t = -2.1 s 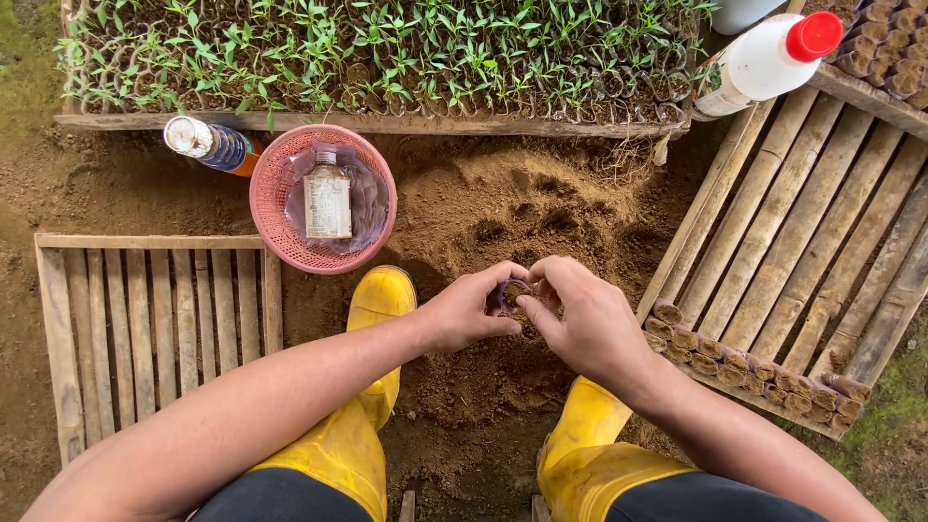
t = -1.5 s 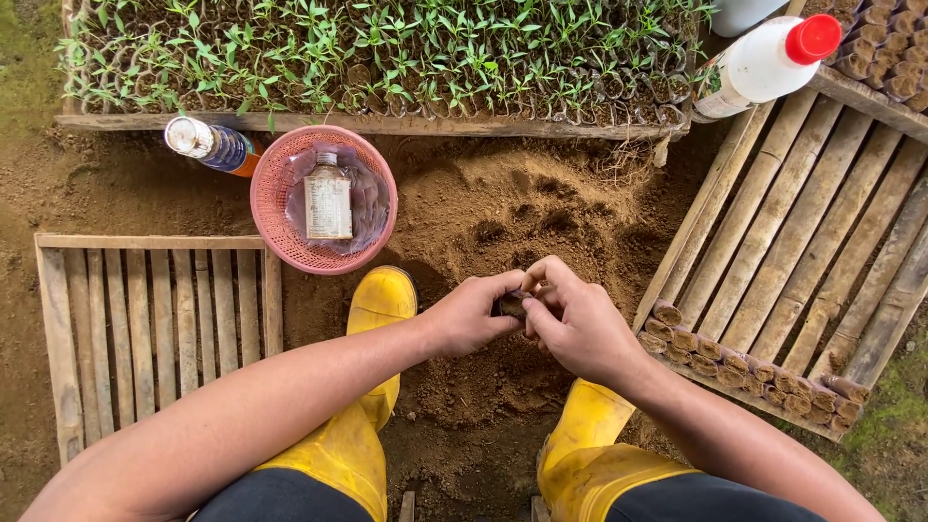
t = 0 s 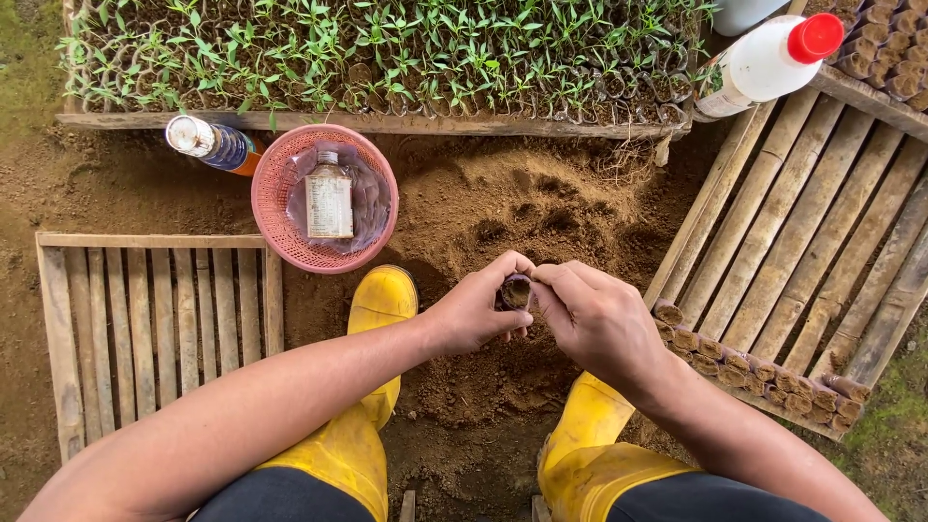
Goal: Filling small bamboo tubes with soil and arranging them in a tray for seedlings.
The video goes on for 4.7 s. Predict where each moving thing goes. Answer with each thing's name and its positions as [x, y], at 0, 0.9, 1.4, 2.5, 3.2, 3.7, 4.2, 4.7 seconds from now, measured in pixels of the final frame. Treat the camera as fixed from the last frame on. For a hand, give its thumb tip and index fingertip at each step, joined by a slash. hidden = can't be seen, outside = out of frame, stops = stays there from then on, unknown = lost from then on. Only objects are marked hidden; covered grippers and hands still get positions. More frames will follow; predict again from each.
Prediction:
small purple seedling tube with soil: [516, 290] [517, 293] [518, 292] [521, 313] [521, 309] [511, 296] stops
left hand: [529, 311]/[535, 279] [518, 312]/[532, 280] [527, 318]/[536, 281] [540, 341]/[529, 326] [542, 333]/[549, 309] [528, 309]/[540, 286] [527, 315]/[544, 289] [523, 306]/[539, 278]
right hand: [538, 289]/[530, 282] [524, 312]/[555, 331] [524, 306]/[546, 307] [518, 323]/[540, 307] [526, 315]/[545, 298] [553, 280]/[546, 293] [545, 310]/[535, 312] [559, 312]/[553, 309]

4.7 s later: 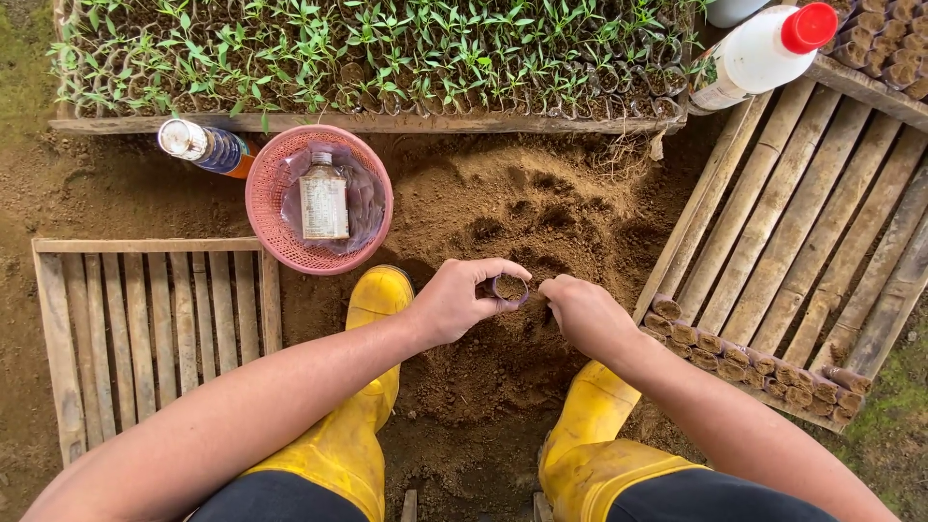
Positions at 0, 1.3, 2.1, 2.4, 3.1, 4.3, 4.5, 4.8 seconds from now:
left hand: [517, 303]/[533, 275] [531, 317]/[539, 282] [533, 309]/[546, 274] [536, 306]/[541, 273] [535, 313]/[540, 283] [510, 293]/[528, 262] stops
right hand: [555, 309]/[550, 306] [514, 297]/[522, 259] [522, 297]/[530, 255] [519, 297]/[528, 252] [518, 295]/[524, 256] [537, 338]/[529, 308] [552, 307]/[541, 307] [544, 329]/[538, 305]

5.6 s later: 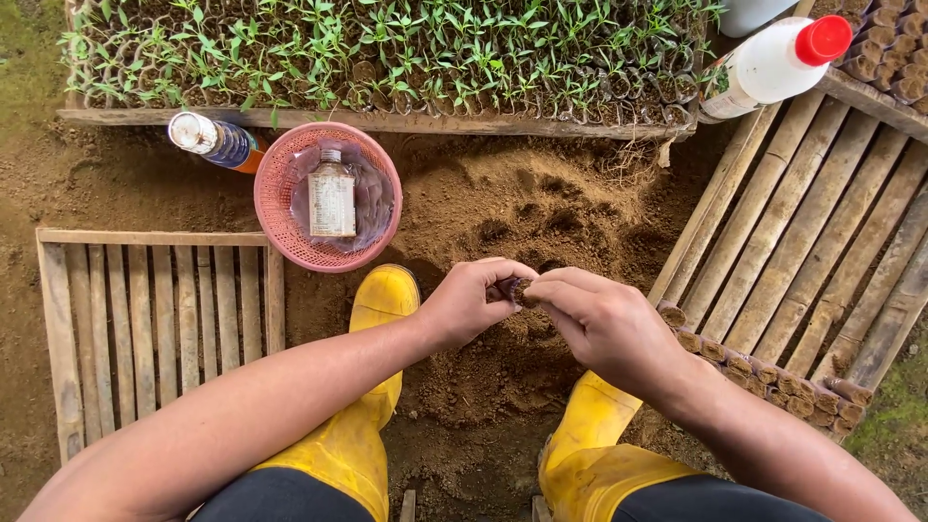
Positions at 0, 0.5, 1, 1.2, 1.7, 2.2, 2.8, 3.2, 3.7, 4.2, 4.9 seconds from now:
left hand: [517, 302]/[539, 274] [521, 309]/[544, 286] [536, 318]/[544, 288] [524, 312]/[539, 285] [521, 306]/[537, 276] [518, 307]/[537, 278] stops
right hand: [547, 302]/[530, 302] [520, 304]/[534, 261] [520, 310]/[532, 262] [533, 286]/[531, 266] [560, 304]/[551, 302] [565, 295]/[561, 276] [558, 289]/[569, 295] [558, 301]/[571, 304] [557, 299]/[566, 303] [564, 288]/[562, 290] [558, 287]/[562, 294]

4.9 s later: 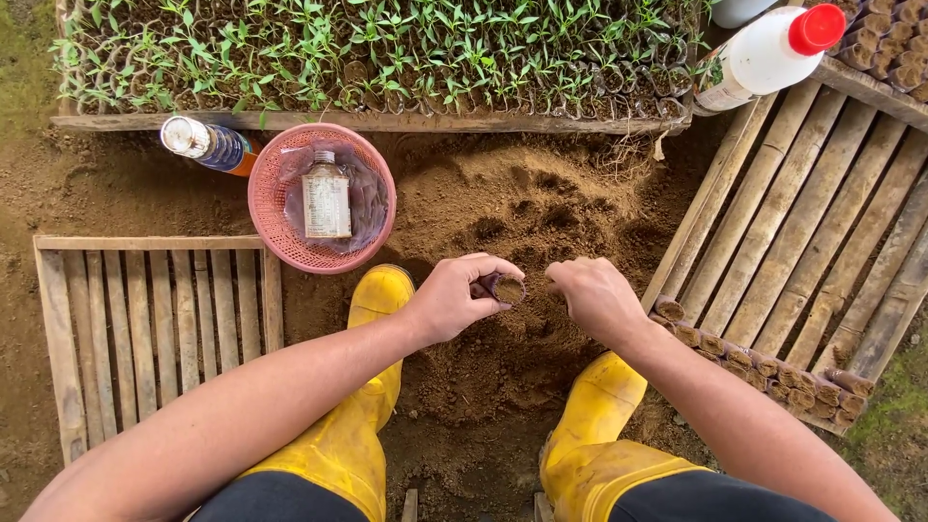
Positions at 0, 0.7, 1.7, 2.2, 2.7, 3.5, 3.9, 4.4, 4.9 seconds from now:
right hand: [554, 284]/[558, 291] [557, 317]/[549, 307] [559, 293]/[549, 291] [562, 287]/[544, 280] [551, 288]/[550, 292] [549, 287]/[546, 291] [548, 287]/[560, 297] [557, 297]/[548, 305] [553, 285]/[559, 294]

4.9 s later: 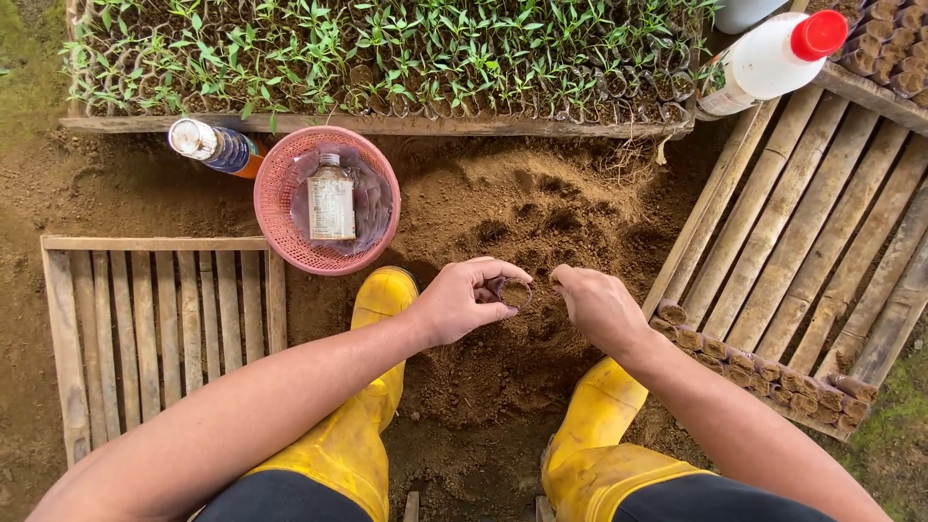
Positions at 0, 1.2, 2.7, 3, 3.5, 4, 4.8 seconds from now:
left hand: [513, 312]/[530, 279] [514, 312]/[531, 276] [510, 308]/[531, 275] [510, 305]/[534, 274] [519, 315]/[541, 281] [527, 325]/[545, 285] [534, 314]/[543, 286]
right hand: [557, 288]/[562, 296] [542, 317]/[542, 305] [552, 309]/[547, 306] [534, 307]/[518, 302] [520, 294]/[528, 257] [521, 311]/[527, 264] [516, 314]/[533, 259]

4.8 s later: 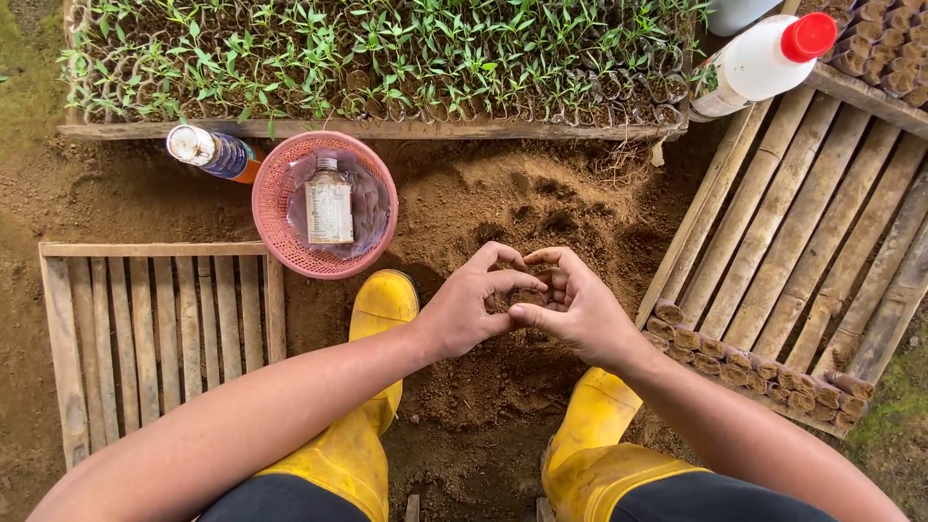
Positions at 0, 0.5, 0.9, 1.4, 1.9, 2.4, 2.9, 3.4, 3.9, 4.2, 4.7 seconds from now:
left hand: [531, 315]/[540, 287] [532, 314]/[540, 280] [535, 308]/[540, 283] [538, 310]/[539, 287] [540, 313]/[545, 287] [536, 311]/[545, 287] [538, 307]/[543, 287] [539, 314]/[544, 290] [529, 296]/[531, 273] stops
right hand: [513, 315]/[530, 261] [523, 298]/[532, 259] [518, 300]/[522, 251] [518, 296]/[523, 251] [516, 317]/[521, 255] [514, 306]/[521, 250] [516, 302]/[523, 248] [517, 308]/[524, 252] [543, 291]/[539, 261] [542, 290]/[545, 292] [543, 289]/[545, 299]

